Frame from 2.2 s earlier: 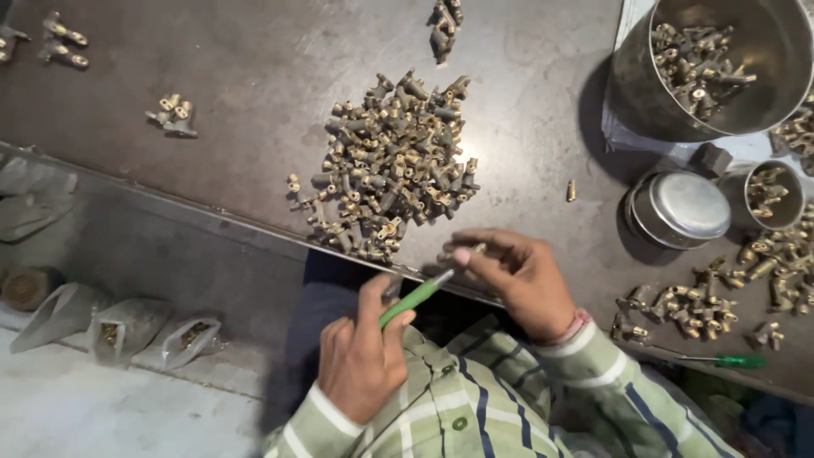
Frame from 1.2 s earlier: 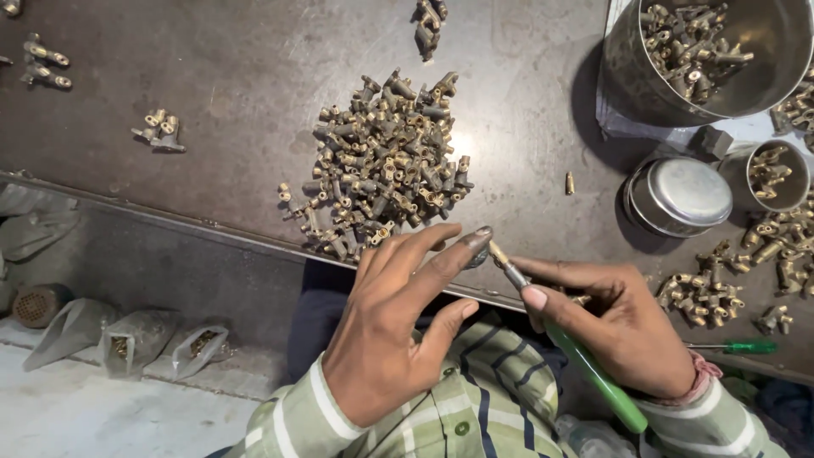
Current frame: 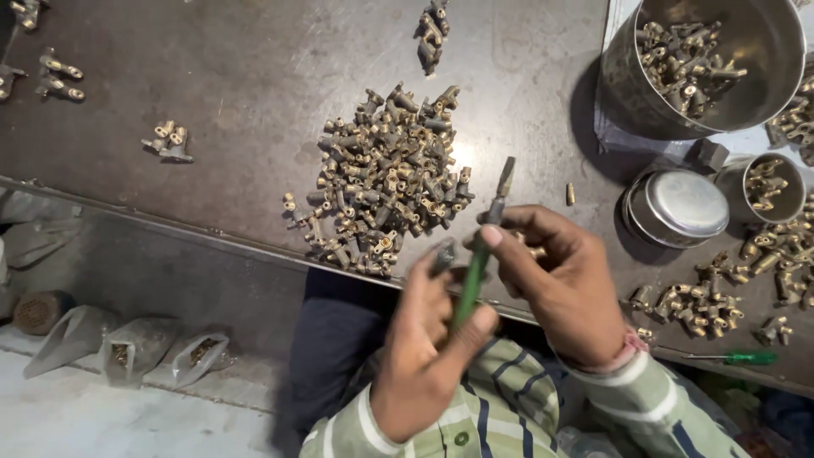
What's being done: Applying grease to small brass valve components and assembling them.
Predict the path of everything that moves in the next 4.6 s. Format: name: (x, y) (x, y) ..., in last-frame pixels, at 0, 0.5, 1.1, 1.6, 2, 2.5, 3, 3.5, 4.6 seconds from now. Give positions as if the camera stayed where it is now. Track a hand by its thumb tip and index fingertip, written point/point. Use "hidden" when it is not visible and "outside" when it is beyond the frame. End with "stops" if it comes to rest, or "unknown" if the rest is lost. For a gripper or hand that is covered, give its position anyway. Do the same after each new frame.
green-handled tool: (474, 274) (477, 260) (434, 276) (463, 267) (466, 268) (457, 275) (465, 280) (454, 283) (471, 272)
brass valve body: (528, 248) (536, 227) (520, 229) (534, 218) (534, 221) (545, 231) (621, 168) (545, 243) (542, 230)
tapered brass valve plug: (506, 176) hidden hidden hidden hidden hidden (536, 223) hidden hidden
left hand: (488, 317)/(456, 241) (441, 286)/(444, 261) (416, 289)/(404, 250) (457, 277)/(435, 238) (459, 279)/(449, 240) (447, 287)/(429, 245) (443, 289)/(436, 253) (440, 298)/(424, 253) (450, 292)/(438, 260)
right hand: (494, 240)/(486, 233) (557, 210)/(532, 197) (547, 224)/(522, 196) (555, 214)/(535, 209) (553, 215)/(536, 214) (591, 221)/(557, 218) (658, 165)/(637, 150) (579, 222)/(548, 198) (561, 234)/(545, 215)

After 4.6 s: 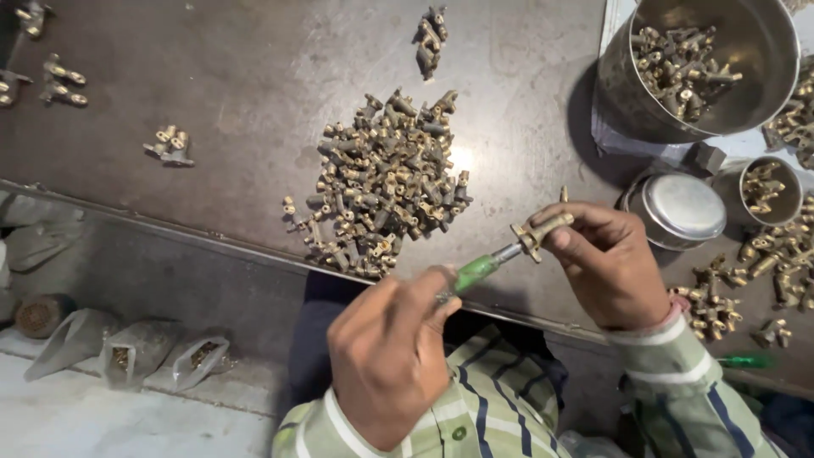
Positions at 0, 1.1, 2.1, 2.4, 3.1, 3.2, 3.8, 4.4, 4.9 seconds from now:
green-handled tool: (468, 276) (379, 290) (390, 342) (393, 325) (551, 328) (576, 337) (596, 368) (441, 255) (456, 261)
brass valve body: (462, 187) (462, 192) (461, 280) (441, 279) hidden hidden hidden hidden (542, 221)
tapered brass valve plug: hidden hidden hidden hidden (512, 220) (510, 230) (508, 257) (486, 179) (524, 229)
left hand: (448, 296)/(436, 264) (381, 295)/(352, 267) (385, 349)/(366, 313) (387, 335)/(368, 300) (483, 321)/(451, 244) (470, 324)/(443, 237) (462, 316)/(475, 253) (434, 283)/(413, 242) (418, 291)/(436, 261)
right hand: (559, 238)/(544, 219) (471, 210)/(475, 196) (484, 284)/(477, 259) (457, 271)/(447, 254) (541, 277)/(517, 251) (550, 285)/(529, 250) (566, 296)/(522, 271) (505, 238)/(486, 223) (569, 197)/(537, 195)

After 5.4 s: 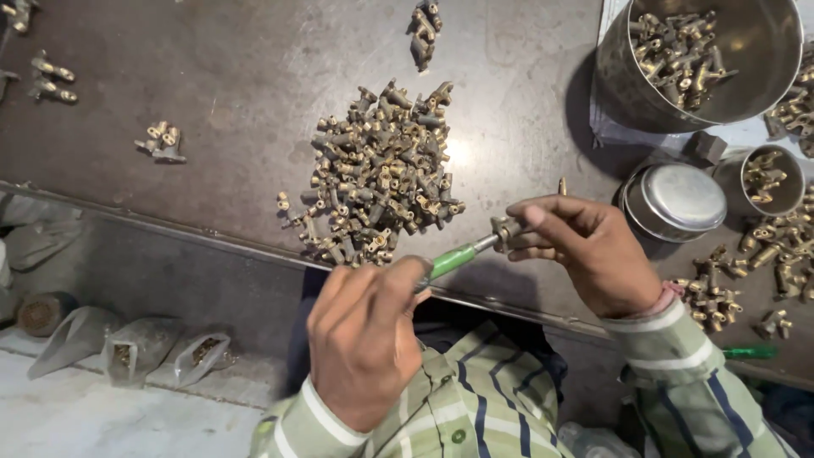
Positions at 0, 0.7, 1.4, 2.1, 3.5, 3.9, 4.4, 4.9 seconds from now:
green-handled tool: (446, 263) (461, 279) (448, 274) (457, 289) (461, 276) (557, 329) (588, 365) (533, 319)
brass valve body: (514, 230) (523, 223) (559, 194) (564, 217) (569, 260) (580, 278) (570, 268) (560, 258)
tapered brass valve plug: hidden hidden (525, 216) (529, 239) (528, 209) (519, 219) (508, 256) (502, 196)
left hand: (410, 291)/(410, 258) (451, 302)/(445, 272) (445, 288)/(425, 247) (438, 302)/(424, 259) (454, 292)/(422, 232) (464, 323)/(439, 234) (461, 305)/(487, 241) (484, 317)/(450, 228)
right hand: (539, 217)/(516, 208) (542, 223)/(528, 204) (581, 187)/(560, 187) (571, 226)/(554, 212) (575, 225)/(548, 230) (540, 268)/(518, 241) (548, 289)/(513, 264) (525, 248)/(499, 234)

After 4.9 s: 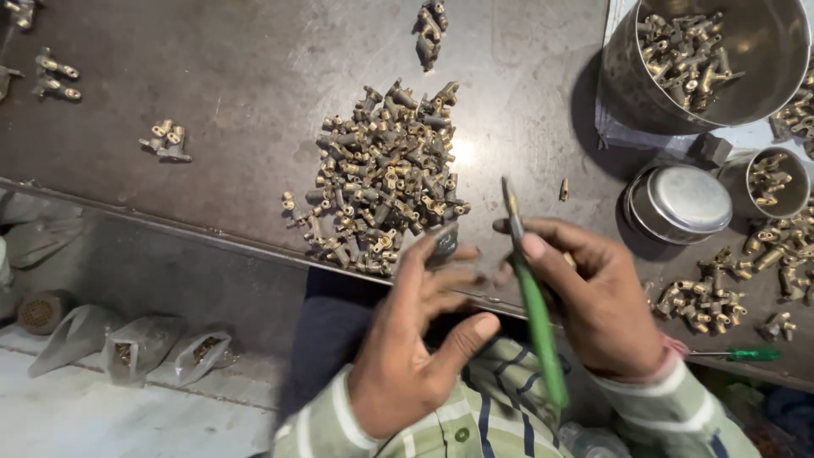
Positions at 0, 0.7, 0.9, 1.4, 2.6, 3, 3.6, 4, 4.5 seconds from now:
green-handled tool: (539, 321) (468, 265) (459, 260) (450, 258) (475, 285) (468, 286) (458, 272) (446, 278) (436, 276)
brass valve body: (567, 260) (555, 210) (544, 211) (532, 218) (536, 224) (581, 202) (516, 237) (515, 243) (740, 66)
tapered brass valve plug: (509, 197) (536, 223) (527, 218) hidden hidden (540, 224) hidden hidden hidden
left hand: (493, 319)/(458, 229) (423, 302)/(439, 270) (414, 292)/(432, 266) (413, 289)/(411, 261) (450, 306)/(445, 278) (450, 294)/(442, 257) (429, 296)/(434, 270) (424, 296)/(419, 273) (439, 284)/(411, 246)
right hand: (531, 249)/(506, 235) (584, 195)/(550, 187) (572, 195)/(538, 189) (568, 206)/(540, 220) (552, 226)/(539, 218) (597, 201)/(577, 200) (531, 237)/(517, 212) (534, 245)/(517, 231) (711, 161)/(749, 91)

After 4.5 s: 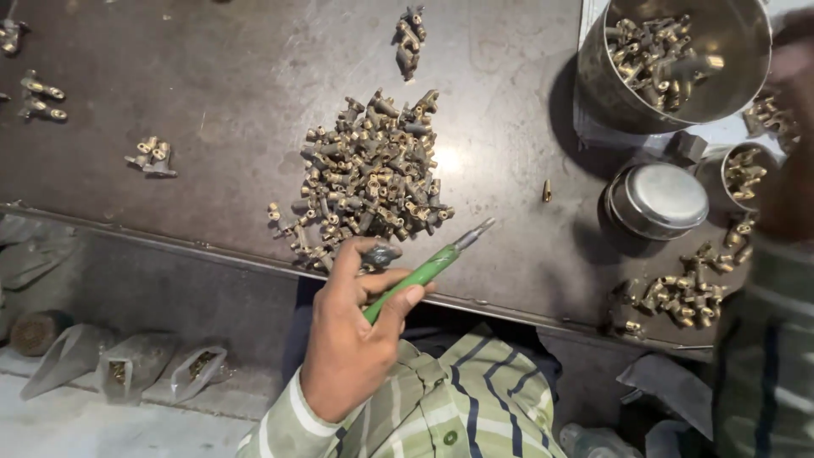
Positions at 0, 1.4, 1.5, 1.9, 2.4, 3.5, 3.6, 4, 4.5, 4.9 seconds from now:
green-handled tool: (415, 279) (418, 279) (403, 299) (371, 333) (448, 291) (578, 370) (582, 367) (573, 360) (456, 282) (422, 274)
brass valve body: (693, 65) (665, 82) (665, 82) hidden hidden hidden hidden hidden hidden hidden
brass valve body: hidden (472, 235) (455, 246) (456, 250) hidden hidden hidden hidden (513, 250) (545, 217)
tapered brass valve plug: hidden hidden hidden (417, 287) (477, 226) (488, 263) (489, 259) (481, 255) (483, 180) (500, 227)
left hand: (417, 286)/(389, 250) (408, 299)/(397, 259) (395, 308)/(375, 270) (371, 341)/(346, 307) (433, 303)/(408, 260) (439, 310)/(464, 254) (436, 308)/(466, 252) (430, 311)/(458, 261) (458, 323)/(421, 249) (393, 294)/(378, 265)
right hand: (676, 157)/(705, 89) (483, 237)/(480, 220) (465, 259)/(460, 242) (467, 247)/(457, 231) (473, 288)/(450, 265) (537, 303)/(498, 272) (542, 298)/(501, 271) (540, 290)/(494, 274) (481, 239)/(468, 229) (564, 196)/(539, 184)

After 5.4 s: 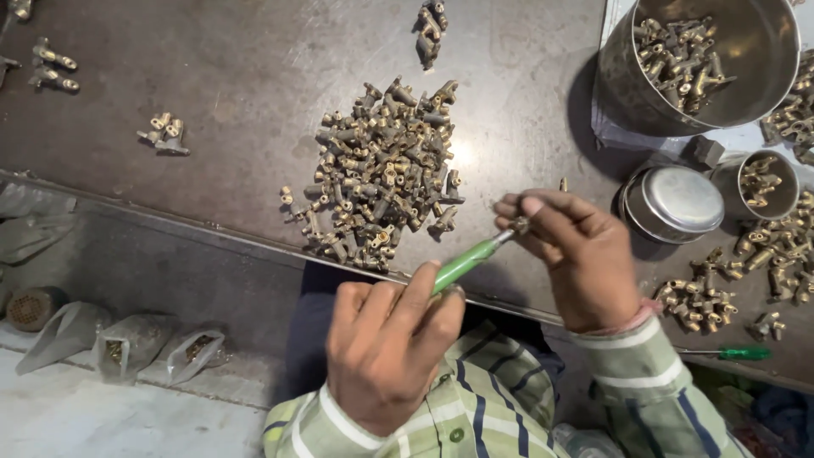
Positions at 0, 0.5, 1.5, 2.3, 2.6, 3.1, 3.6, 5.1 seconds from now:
green-handled tool: (460, 265) (441, 279) (464, 268) (444, 282) (463, 295) (460, 270) (454, 269) (445, 282)
brass valve body: (524, 224) (534, 236) (527, 228) (524, 234) (597, 196) (533, 234) (518, 227) (519, 243)
left hand: (438, 318)/(449, 290) (411, 286)/(404, 253) (450, 284)/(438, 249) (428, 284)/(418, 249) (449, 290)/(455, 263) (449, 293)/(434, 255) (453, 263)/(441, 232) (458, 288)/(434, 237)
right hand: (539, 208)/(524, 196) (552, 239)/(538, 208) (548, 221)/(535, 215) (535, 243)/(523, 232) (628, 196)/(601, 194) (566, 210)/(527, 203) (540, 227)/(527, 212) (542, 221)/(516, 217)

